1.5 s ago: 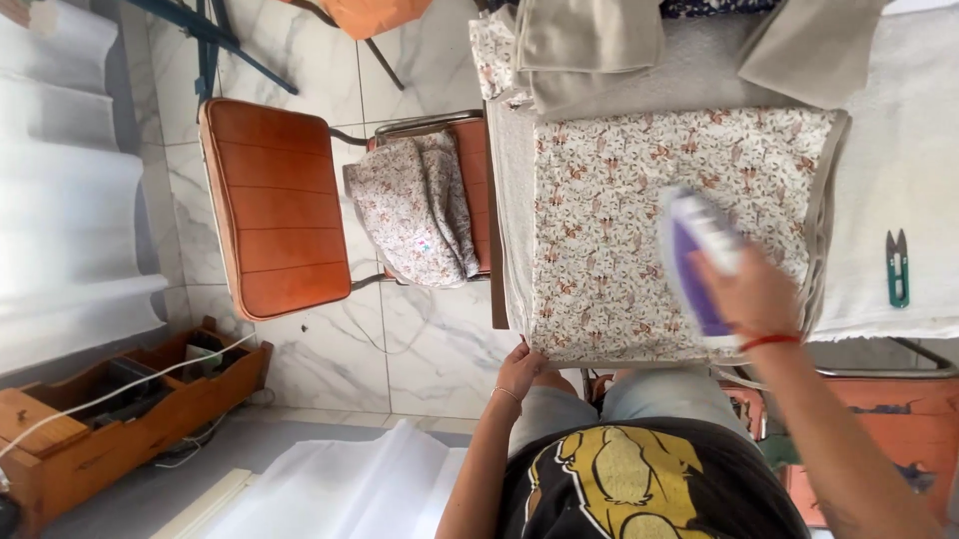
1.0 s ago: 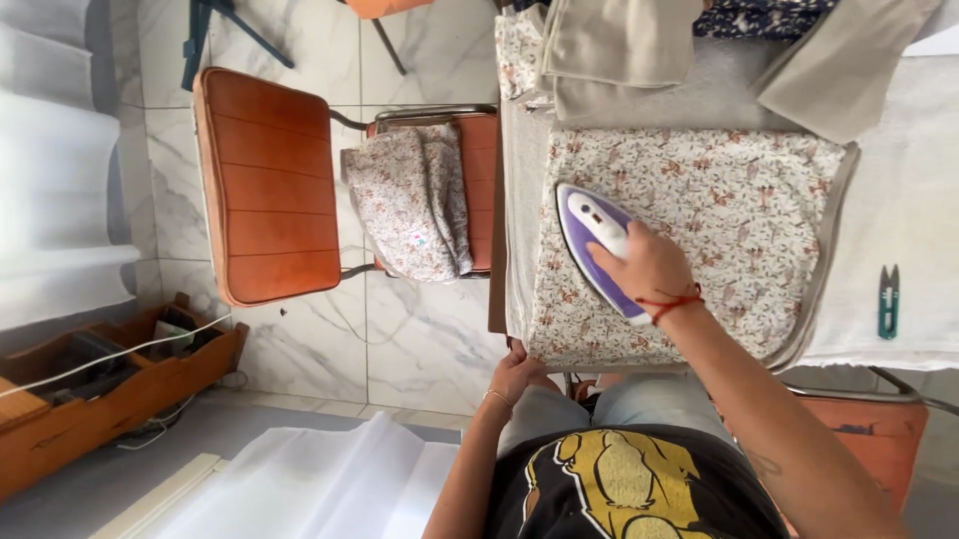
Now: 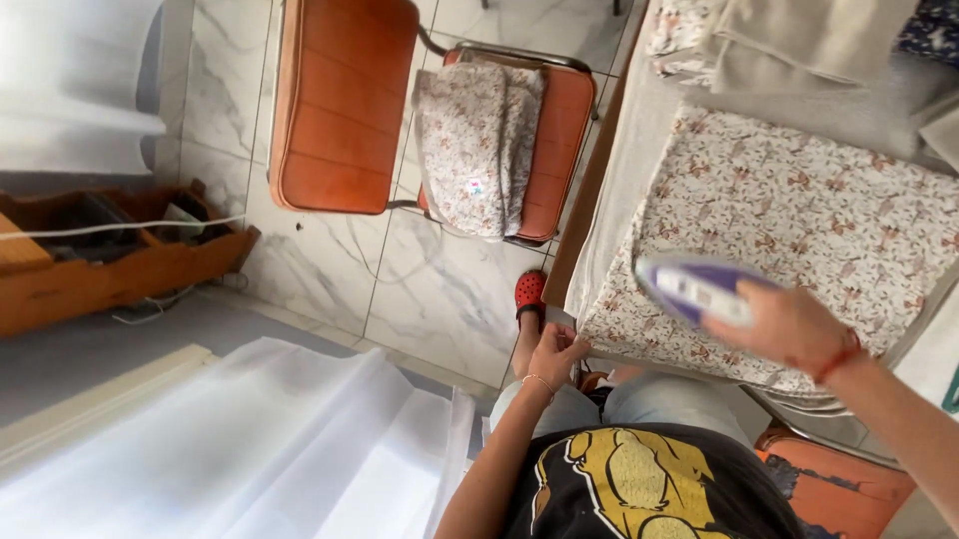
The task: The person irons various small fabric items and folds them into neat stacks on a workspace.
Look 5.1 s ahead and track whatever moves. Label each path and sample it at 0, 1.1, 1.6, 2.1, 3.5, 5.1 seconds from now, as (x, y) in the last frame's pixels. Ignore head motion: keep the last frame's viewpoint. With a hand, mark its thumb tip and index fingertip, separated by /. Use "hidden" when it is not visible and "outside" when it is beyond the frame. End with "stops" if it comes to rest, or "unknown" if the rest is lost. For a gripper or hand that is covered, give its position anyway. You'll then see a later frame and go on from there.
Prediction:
purple and white iron: (707, 293) (825, 210) (841, 403) outside outside hidden
floral cloth with beige trim: (764, 252) (758, 265) (794, 273) (785, 275) (843, 301) (769, 256)
left hand: (586, 344)/(570, 344) (577, 354)/(565, 349) (567, 303)/(560, 301) (685, 143)/(647, 125) (777, 465)/(810, 471) (615, 230)/(617, 207)
right hand: (708, 317)/(714, 287) (823, 186)/(851, 204) (843, 396)/(853, 380) outside outside (884, 297)/(900, 302)

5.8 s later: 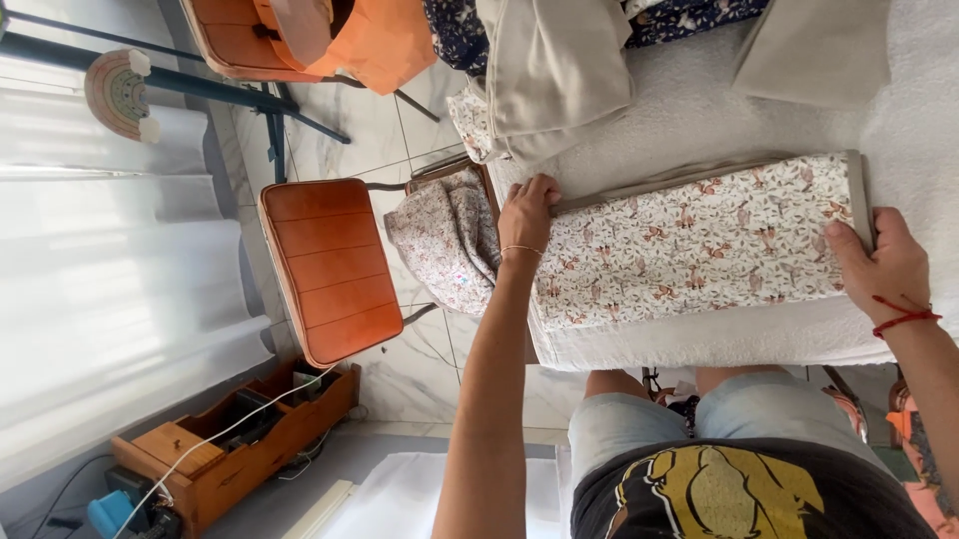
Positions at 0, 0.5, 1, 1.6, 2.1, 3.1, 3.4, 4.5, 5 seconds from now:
green thread snips: hidden hidden (899, 247) (664, 195) (643, 197) (652, 191) (828, 181) hidden (929, 126)
left hand: (561, 189)/(555, 193) (595, 187)/(590, 182) (615, 186)/(614, 182) (597, 176)/(592, 175) (591, 178)/(595, 180) (568, 169)/(575, 172) (593, 194)/(599, 185) (536, 220)/(522, 219) (522, 303)/(511, 293)

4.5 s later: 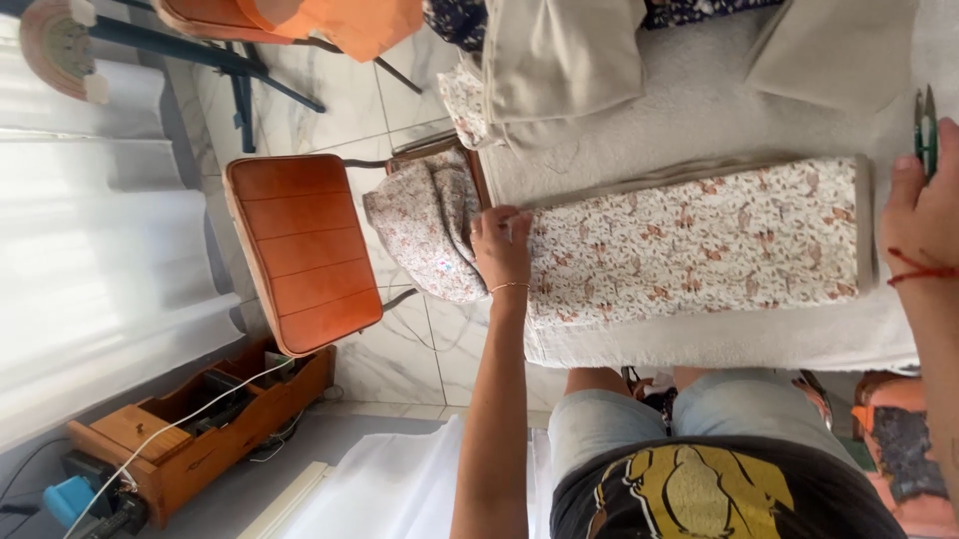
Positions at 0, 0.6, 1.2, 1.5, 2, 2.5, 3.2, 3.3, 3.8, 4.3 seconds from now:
floral cloth with beige trim: (698, 240) (701, 263) (686, 226) (676, 228) (805, 234) (805, 218) (790, 224) (790, 224) (800, 239) (587, 167)
left hand: (530, 215)/(516, 213) (519, 311)/(507, 298) (538, 294)/(528, 304) (557, 301)/(529, 310) (896, 340)/(896, 307) (790, 226)/(774, 167) (582, 204)/(579, 210) (532, 255)/(524, 246) (762, 246)/(738, 201) (446, 274)/(471, 238)

